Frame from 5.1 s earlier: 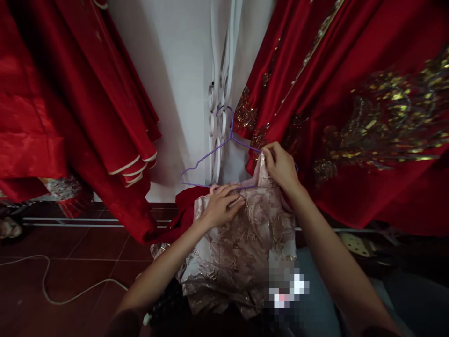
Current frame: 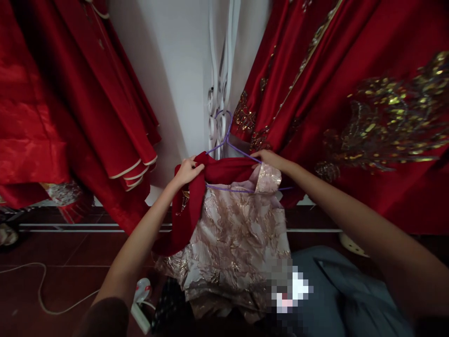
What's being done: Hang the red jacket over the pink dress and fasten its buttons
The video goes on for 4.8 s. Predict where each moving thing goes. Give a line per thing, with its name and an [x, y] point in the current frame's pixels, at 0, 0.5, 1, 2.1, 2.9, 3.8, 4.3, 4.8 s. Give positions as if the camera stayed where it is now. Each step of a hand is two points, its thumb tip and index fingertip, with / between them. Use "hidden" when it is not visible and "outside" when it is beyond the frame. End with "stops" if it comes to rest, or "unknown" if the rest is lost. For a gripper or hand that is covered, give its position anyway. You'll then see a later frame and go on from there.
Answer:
red jacket with flower buttons: [195, 190] [206, 184] [228, 186] [228, 198] [227, 199] stops
purple wire hanger: [228, 160] [229, 157] [227, 146] stops
left hand: [202, 166]/[195, 174] [207, 171]/[205, 176] [208, 172]/[204, 176] [224, 193]/[224, 182] [228, 194]/[228, 192] [230, 194]/[230, 194] [221, 214]/[225, 193] [220, 221]/[217, 208]
right hand: [251, 169]/[251, 165] [309, 165]/[310, 162] [226, 189]/[223, 191] [232, 193]/[233, 185] [232, 190]/[231, 185] [234, 193]/[232, 185] [224, 209]/[234, 198] [227, 211]/[227, 211]

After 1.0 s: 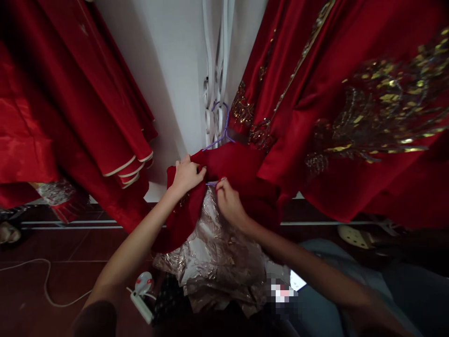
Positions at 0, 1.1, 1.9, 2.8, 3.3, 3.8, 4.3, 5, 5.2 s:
red jacket with flower buttons: [224, 183] [223, 195] stops
left hand: [205, 168]/[201, 172] [221, 189]/[222, 179] [225, 190]/[225, 188] [228, 190]/[228, 191] [219, 211]/[223, 189] [218, 218]/[215, 204] [208, 217]/[210, 212] [226, 220]/[226, 211] [230, 211]/[227, 200]
right hand: [224, 186]/[220, 187] [230, 189]/[231, 181] [230, 186]/[228, 182] [231, 190]/[230, 181] [222, 206]/[232, 194] [225, 207]/[226, 207] [221, 216]/[223, 209] [258, 199]/[256, 195] [240, 214]/[237, 201]

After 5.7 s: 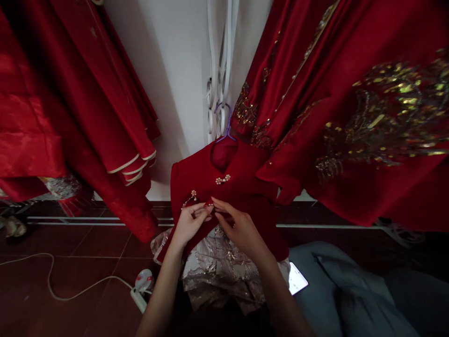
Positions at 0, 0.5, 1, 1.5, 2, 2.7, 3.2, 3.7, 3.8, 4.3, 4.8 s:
left hand: [213, 210]/[215, 206] [211, 207]/[211, 205] [201, 204]/[201, 201] [197, 202]/[195, 195] [197, 200]/[196, 195] [193, 229]/[192, 208] [194, 217]/[192, 210] [206, 224]/[203, 223] [206, 224]/[203, 222] [202, 222]/[194, 221] [206, 225]/[204, 223]
right hand: [219, 217]/[212, 198] [215, 212]/[220, 200] [221, 209]/[220, 207] [205, 199]/[205, 196] [202, 198]/[201, 195] [226, 208]/[220, 206] [222, 225]/[224, 220] [227, 216]/[230, 214] [220, 220]/[221, 217] [214, 213]/[215, 211] [214, 217]/[214, 216]

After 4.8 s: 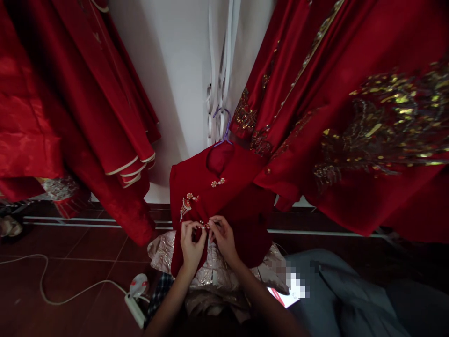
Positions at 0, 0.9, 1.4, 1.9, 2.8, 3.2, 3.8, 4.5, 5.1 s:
left hand: [203, 230]/[201, 229] [200, 236]/[200, 230] [200, 236]/[199, 229] [198, 233]/[197, 228] [201, 235]/[199, 231] [202, 238]/[202, 232] [202, 238]/[200, 233] [197, 199]/[198, 199] [200, 199]/[201, 202]
right hand: [211, 223]/[211, 221] [207, 233]/[205, 229] [206, 233]/[206, 227] [206, 227]/[205, 221] [208, 232]/[207, 225] [210, 231]/[209, 224] [210, 232]/[209, 224] [219, 228]/[214, 219] [219, 231]/[211, 222]

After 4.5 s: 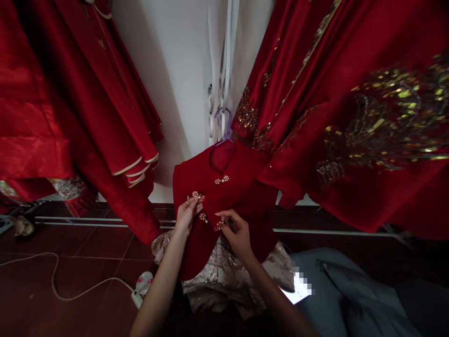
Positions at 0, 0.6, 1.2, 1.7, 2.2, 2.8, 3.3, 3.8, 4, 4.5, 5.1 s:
pink brocade dress: [223, 273] [223, 273] [223, 273] [223, 273] [223, 273] [233, 238] stops
red jacket with flower buttons: [223, 202] [223, 201] [224, 202] [223, 202] [221, 171] [181, 208] [178, 224] stops
left hand: [200, 197]/[201, 197] [203, 197]/[204, 200] [226, 182]/[225, 181] [220, 180]/[225, 178] [178, 173]/[175, 157] [178, 194]/[180, 190] [192, 164]/[193, 162] [178, 191]/[177, 190] [205, 194]/[204, 192] [219, 203]/[221, 203] [214, 204]/[216, 203]
right hand: [221, 224]/[217, 216] [222, 228]/[214, 219] [246, 231]/[240, 236] [224, 174]/[224, 163] [244, 163]/[259, 160] [269, 174]/[270, 181] [270, 162]/[267, 163] [277, 193]/[275, 193] [265, 195]/[261, 192] [293, 174]/[293, 173] [302, 174]/[304, 175]

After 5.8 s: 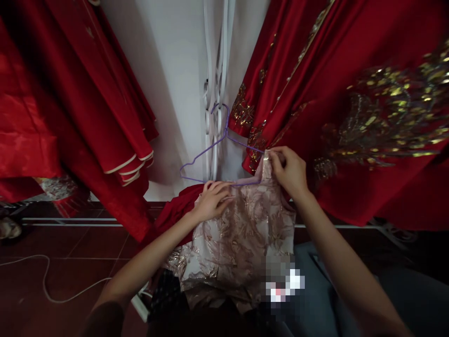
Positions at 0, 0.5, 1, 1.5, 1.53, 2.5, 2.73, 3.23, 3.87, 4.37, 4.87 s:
red jacket with flower buttons: [177, 210] [177, 210] [177, 210] [177, 210] [177, 210] [164, 221] [160, 212] [185, 194] [181, 189] [180, 185] [196, 176]
left hand: [232, 201]/[233, 200] [180, 176]/[180, 177] [176, 180]/[176, 180] [173, 179]/[174, 177] [173, 178]/[175, 177] [168, 204]/[167, 202] [169, 164]/[168, 166] [209, 150]/[208, 153] [204, 161]/[202, 166] [201, 160]/[201, 164] [207, 163]/[205, 166]
right hand: [273, 155]/[268, 153] [267, 148]/[266, 149] [268, 147]/[269, 147] [270, 146]/[271, 147] [270, 146]/[270, 147] [264, 152]/[263, 153] [263, 152]/[263, 153] [251, 153]/[258, 162] unknown

